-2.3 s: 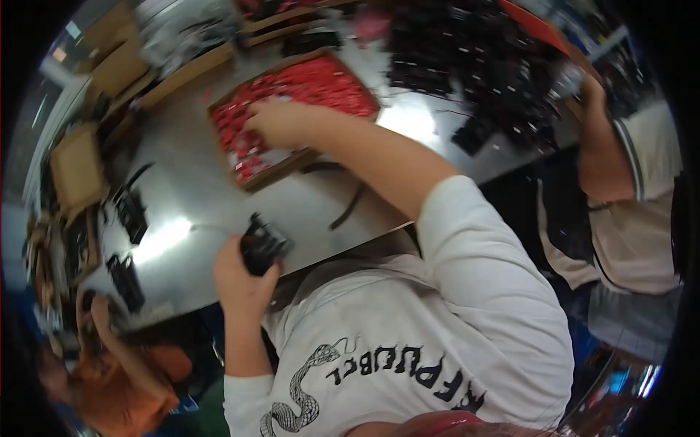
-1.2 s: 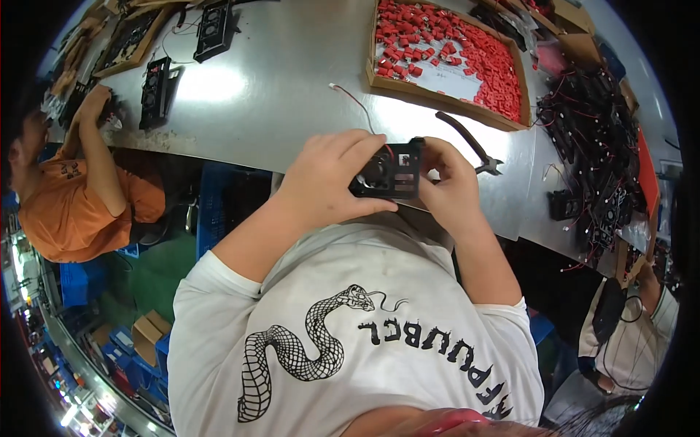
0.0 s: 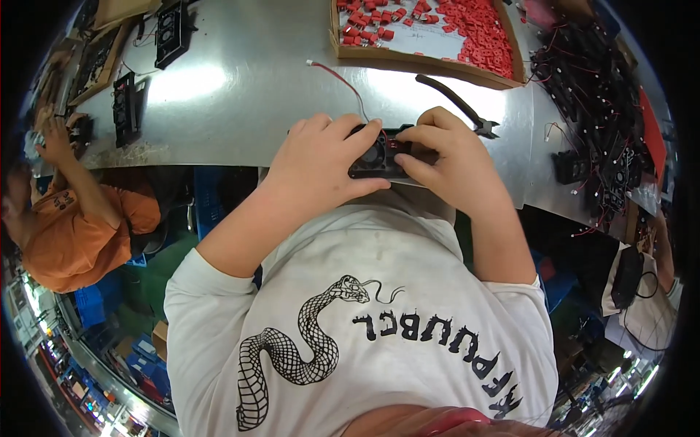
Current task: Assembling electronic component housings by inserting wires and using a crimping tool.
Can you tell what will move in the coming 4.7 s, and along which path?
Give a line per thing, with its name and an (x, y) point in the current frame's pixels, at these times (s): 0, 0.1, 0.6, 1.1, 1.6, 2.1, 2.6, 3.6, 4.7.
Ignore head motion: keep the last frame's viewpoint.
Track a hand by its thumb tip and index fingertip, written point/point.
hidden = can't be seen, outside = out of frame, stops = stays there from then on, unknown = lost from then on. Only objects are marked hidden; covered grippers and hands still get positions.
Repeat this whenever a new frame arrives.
dark-handled pliers: (478, 125) (478, 125) (478, 125) (478, 125) (478, 125) (478, 125) (478, 125) (469, 127) (435, 129)
small red square cap: hidden hidden (481, 52) (441, 90) (393, 139) (398, 142) (399, 140) (386, 141) (408, 144)
left hand: (378, 183)/(376, 126) (376, 182)/(374, 125) (379, 184)/(374, 126) (380, 182)/(376, 127) (383, 182)/(378, 125) (385, 185)/(382, 128) (385, 183)/(381, 126) (371, 181)/(368, 125) (393, 176)/(391, 127)
right hand: (414, 148)/(412, 127) (444, 99)/(445, 82) (459, 57)/(460, 46) (407, 153)/(398, 143) (414, 145)/(402, 135) (418, 157)/(411, 150) (415, 160)/(409, 150) (418, 140)/(436, 82) (542, 150)/(472, 123)

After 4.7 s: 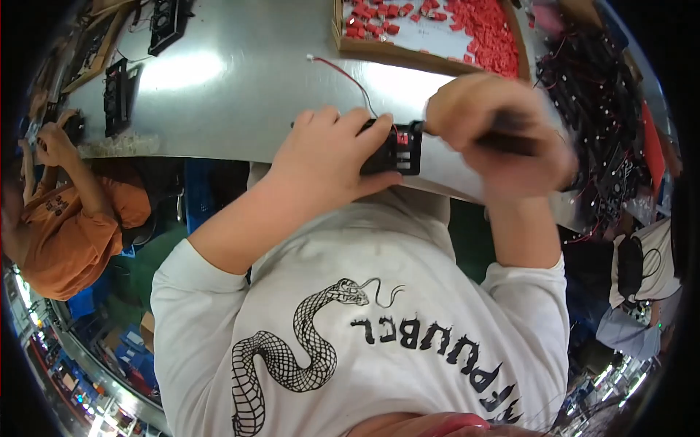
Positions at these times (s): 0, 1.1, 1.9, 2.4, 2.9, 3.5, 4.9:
black dual-fan housing: (370, 146) (358, 144) (334, 142) (348, 155) (370, 167) (360, 162) (357, 154)
dark-handled pliers: (435, 128) (419, 132) (398, 135) (395, 158) (418, 166) (427, 151) (407, 163)
small red square cap: (402, 138) (394, 135) (390, 144) (388, 150) (406, 153) (398, 152) (395, 141)
left hand: (386, 171)/(386, 119) (384, 176)/(375, 121) (354, 179)/(362, 130) (371, 190)/(375, 135) (385, 191)/(392, 137) (379, 190)/(388, 135) (383, 182)/(382, 123)
right hand: (550, 159)/(476, 123) (559, 167)/(489, 95) (438, 127)/(388, 162) (520, 260)/(439, 155) (516, 251)/(452, 149) (566, 198)/(508, 114) (478, 298)/(502, 207)

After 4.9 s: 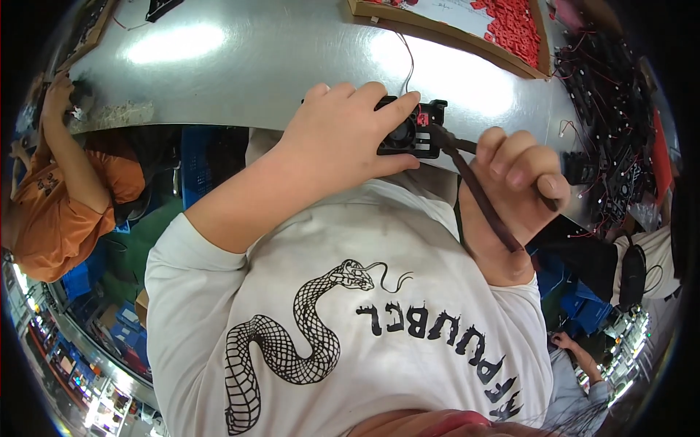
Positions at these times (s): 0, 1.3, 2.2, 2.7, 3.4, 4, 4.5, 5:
black dual-fan housing: (387, 127) (393, 135) (145, 53) (137, 48) stops
black dual-fan housing: (579, 167) (579, 167) (579, 167) (527, 100) (502, 80) (357, 129) (337, 102) (364, 119)
dark-handled pliers: (446, 141) (450, 134) (505, 105) stops
small red switch: hidden hidden hidden hidden hidden hidden (466, 9) (410, 113)
left hand: (406, 161)/(411, 100) (407, 170)/(422, 111) (210, 68)/(184, 29) (351, 127)/(363, 102) (370, 161)/(384, 136) (359, 153)/(371, 79) (344, 131)/(361, 69) (383, 161)/(381, 79)
right hand: (512, 290)/(548, 197) (542, 262)/(551, 164) (517, 118)/(544, 98) (534, 152)/(551, 120) (528, 118)/(534, 98) (411, 151)/(405, 142) (469, 17)/(472, 9) (419, 131)/(425, 124)

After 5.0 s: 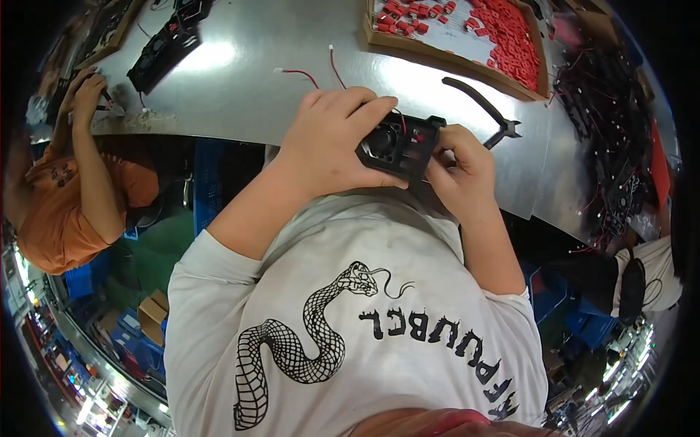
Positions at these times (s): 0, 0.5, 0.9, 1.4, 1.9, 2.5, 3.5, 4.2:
black dual-fan housing: (377, 140) (383, 147) (378, 146) (364, 130) (361, 122) (380, 131) (381, 133) (383, 136)
small red switch: (419, 135) (421, 142) (417, 138) (403, 120) (398, 116) (410, 125) (419, 127) hidden
left hand: (393, 179)/(394, 103) (399, 200)/(395, 108) (400, 198)/(386, 103) (390, 177)/(367, 93) (386, 165)/(366, 88) (395, 165)/(389, 103) (404, 165)/(396, 103) (405, 173)/(399, 107)
right hand: (427, 153)/(432, 146) (434, 154)/(455, 167) (429, 143)/(443, 159) (411, 134)/(420, 121) (415, 132)/(435, 129) (456, 25)/(457, 18) (458, 56)/(455, 45) (430, 137)/(432, 130)

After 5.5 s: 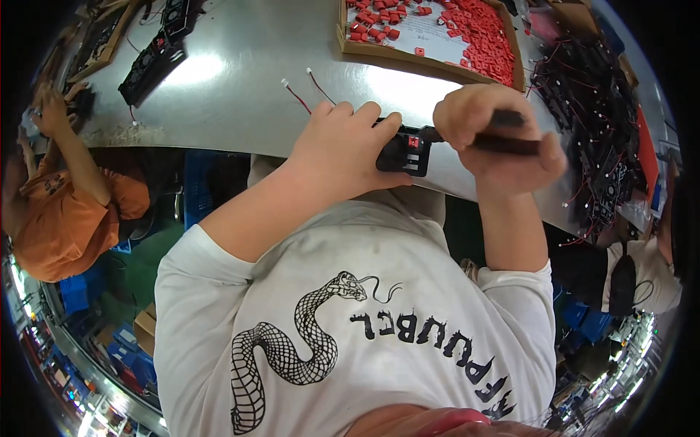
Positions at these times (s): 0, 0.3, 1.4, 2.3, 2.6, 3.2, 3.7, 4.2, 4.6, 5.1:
black dual-fan housing: (381, 146) (377, 146) (376, 150) (380, 152) (380, 157) (370, 157) (369, 157) (369, 158) (373, 153) (371, 151)
dark-handled pliers: (436, 134) (432, 137) (433, 147) (425, 144) (430, 147) (415, 147) (420, 155) (423, 148) (420, 155) (419, 158)
small red square cap: (413, 141) (411, 141) (410, 144) (412, 149) (412, 151) (405, 151) (402, 154) (402, 153) (405, 151) (403, 145)
left hand: (398, 178)/(393, 122) (398, 178)/(392, 126) (398, 185)/(388, 127) (385, 186)/(393, 141) (397, 189)/(391, 134) (393, 186)/(384, 134) (385, 191)/(384, 136) (385, 188)/(384, 132) (389, 189)/(385, 131) (389, 184)/(383, 125)
right hand: (575, 140)/(486, 118) (563, 179)/(491, 162) (560, 193)/(488, 108) (511, 119)/(404, 147) (549, 190)/(455, 102) (512, 183)/(428, 95) (543, 175)/(445, 121) (547, 206)/(488, 101) (512, 253)/(465, 159) (513, 267)/(484, 146)

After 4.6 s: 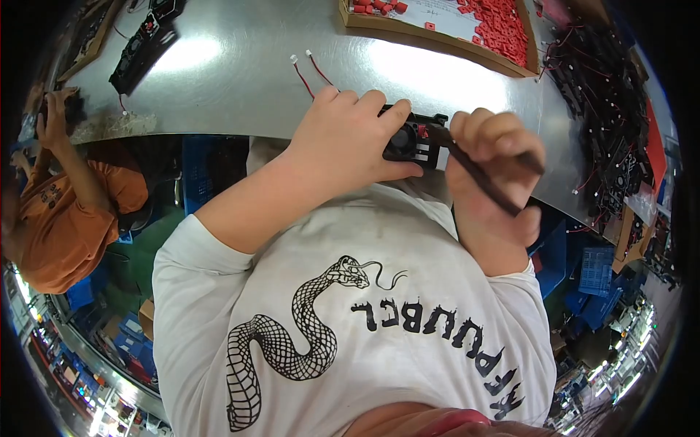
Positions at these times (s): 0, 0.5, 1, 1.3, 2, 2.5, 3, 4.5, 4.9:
black dual-fan housing: (392, 133) (390, 131) (388, 130) (390, 133) (167, 56) (147, 68) stops
black dual-fan housing: hidden hidden hidden hidden (576, 84) (571, 92) (502, 148) (355, 94) (368, 113)
dark-handled pliers: (444, 137) (441, 141) (438, 137) (443, 137) (506, 118) stops
small red square cap: (422, 131) (420, 125) (419, 124) (420, 126) (170, 25) hidden hidden (149, 37) (149, 37)
small red switch: hidden hidden hidden hidden hidden hidden hidden (424, 106) (403, 107)
left hand: (406, 170)/(401, 109) (405, 166)/(399, 104) (404, 166)/(399, 104) (405, 168)/(400, 109) (197, 71)/(172, 38) (279, 124)/(280, 94) (459, 89)/(456, 27) (356, 129)/(336, 58) (363, 150)/(364, 75)
right hand: (540, 245)/(496, 145) (539, 260)/(515, 132) (545, 250)/(510, 119) (554, 232)/(518, 135) (459, 120)/(490, 70) (562, 118)/(564, 114) (482, 183)/(473, 210) (424, 114)/(427, 98) (415, 119)/(427, 101)

